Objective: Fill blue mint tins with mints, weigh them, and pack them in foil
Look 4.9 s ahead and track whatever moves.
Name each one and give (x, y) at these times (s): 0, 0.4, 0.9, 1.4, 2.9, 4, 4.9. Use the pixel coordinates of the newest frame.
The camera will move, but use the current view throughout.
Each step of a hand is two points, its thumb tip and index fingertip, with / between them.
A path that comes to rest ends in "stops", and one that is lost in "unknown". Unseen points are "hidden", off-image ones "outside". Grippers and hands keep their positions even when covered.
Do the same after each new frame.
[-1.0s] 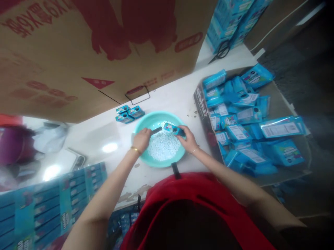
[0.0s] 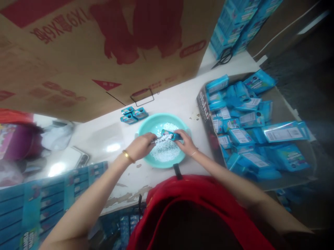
blue mint tin: (171, 135) (174, 132) (177, 128) (173, 135) (128, 119) (130, 124) (130, 124)
blue mint tin: hidden hidden hidden hidden hidden (197, 175) (206, 161)
narrow metal scoop: (162, 139) (156, 128) (169, 149) (164, 142) (126, 120) (162, 147) (170, 132)
left hand: (155, 144)/(157, 142) (152, 135)/(152, 133) (165, 154)/(168, 152) (156, 147)/(157, 144) (127, 126)/(125, 126) (157, 150)/(162, 149) (163, 140)/(168, 136)
right hand: (175, 141)/(174, 134) (178, 138)/(178, 131) (179, 134)/(182, 127) (177, 140)/(176, 133) (248, 116)/(263, 115) (212, 183)/(195, 165) (216, 162)/(210, 152)

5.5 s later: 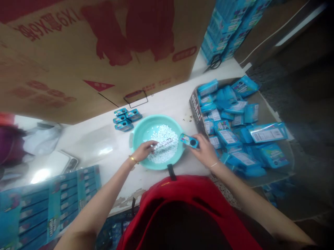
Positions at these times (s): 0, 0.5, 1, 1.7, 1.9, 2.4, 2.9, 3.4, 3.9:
blue mint tin: (189, 142) (168, 142) (179, 134) (181, 135) (174, 138) (167, 141) (176, 132) (175, 134) (164, 142)
narrow metal scoop: (164, 143) (163, 145) (158, 133) (165, 150) (163, 143) (162, 143) (162, 142) (163, 150) (161, 142)
left hand: (156, 148)/(158, 145) (159, 147)/(159, 146) (152, 138)/(153, 134) (157, 155)/(160, 149) (152, 151)/(157, 144) (153, 148)/(156, 149) (156, 146)/(160, 144) (154, 155)/(156, 151) (151, 147)/(154, 147)
right hand: (190, 146)/(190, 138) (174, 146)/(170, 140) (179, 139)/(181, 132) (180, 139)/(183, 132) (176, 143)/(174, 136) (172, 145)/(168, 138) (175, 137)/(178, 130) (175, 139)/(177, 132) (167, 145)/(164, 139)

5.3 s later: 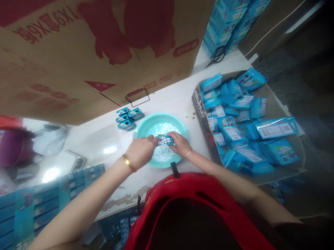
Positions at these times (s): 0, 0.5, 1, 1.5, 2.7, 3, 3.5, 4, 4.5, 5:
blue mint tin: (166, 140) (177, 130) (177, 132) (165, 140) (125, 137) (127, 129) stops
blue mint tin: hidden hidden hidden hidden hidden (241, 90) (201, 156) (189, 159) (192, 140) (176, 141)
narrow metal scoop: (163, 142) (165, 136) (168, 153) (162, 142) (122, 131) (124, 128) (146, 140) (166, 152) (169, 139) (171, 142)
left hand: (154, 145)/(155, 145) (157, 141)/(159, 139) (162, 157)/(162, 154) (154, 144)/(156, 144) (120, 139)/(119, 136) (124, 132)/(119, 128) (142, 141)/(142, 142) (165, 154)/(165, 154) (162, 145)/(164, 140) (160, 145)/(162, 146)
right hand: (170, 144)/(166, 137) (176, 134)/(178, 127) (176, 136)/(178, 129) (170, 143)/(167, 136) (236, 97)/(234, 86) (238, 99)/(243, 83) (205, 146)/(199, 139) (199, 152)/(194, 147) (195, 145)/(194, 137) (180, 146)/(176, 138)

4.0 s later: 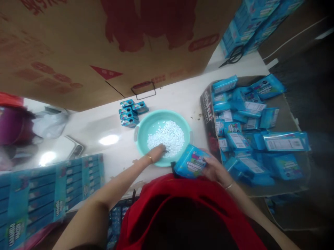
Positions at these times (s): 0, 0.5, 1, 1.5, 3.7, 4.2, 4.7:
blue mint tin: (192, 162) (197, 143) (179, 142) (193, 133) (185, 134) (173, 139) (186, 128)
narrow metal scoop: (166, 151) (172, 138) (176, 143) (168, 137) hidden (170, 143) (165, 129)
left hand: (165, 152)/(165, 152) (164, 144)/(167, 139) (164, 145)/(165, 146) (161, 141)/(164, 140) unknown
right hand: (203, 157)/(198, 150) (199, 148)/(199, 140) (183, 147)/(180, 139) (194, 139)/(197, 131) (194, 129)/(191, 121) (177, 145)/(176, 137) (186, 134)/(190, 127)

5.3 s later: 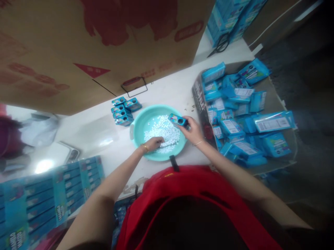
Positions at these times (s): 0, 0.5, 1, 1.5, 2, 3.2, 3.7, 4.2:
blue mint tin: (178, 120) (166, 131) (172, 123) (174, 120) (172, 124) (169, 129) (173, 125) (166, 131)
narrow metal scoop: (168, 144) (160, 134) (154, 122) (166, 141) (163, 139) (155, 130) (164, 142) (161, 133)
left hand: (159, 144)/(163, 144) (149, 135)/(155, 136) (147, 127)/(150, 125) (160, 143)/(165, 143) (153, 141)/(157, 140) (150, 133)/(153, 132) (159, 141)/(160, 142) (152, 134)/(154, 135)
right hand: (179, 126)/(181, 119) (171, 135)/(168, 128) (174, 129)/(175, 122) (174, 126)/(177, 118) (173, 129)/(174, 122) (171, 134)/(172, 126) (175, 130)/(176, 123) (170, 135)/(167, 128)

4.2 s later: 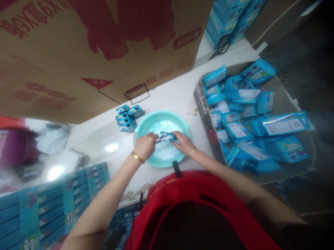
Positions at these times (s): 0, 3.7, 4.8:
blue mint tin: (168, 137) (137, 146) (137, 146)
narrow metal scoop: (163, 140) (167, 104) (167, 104)
white digital scale: (69, 163) (154, 165) (159, 147)
left hand: (154, 141)/(157, 142) (155, 178)/(153, 172) (167, 170)/(168, 168)
right hand: (172, 141)/(170, 134) (163, 161)/(163, 166) (175, 155)/(176, 155)

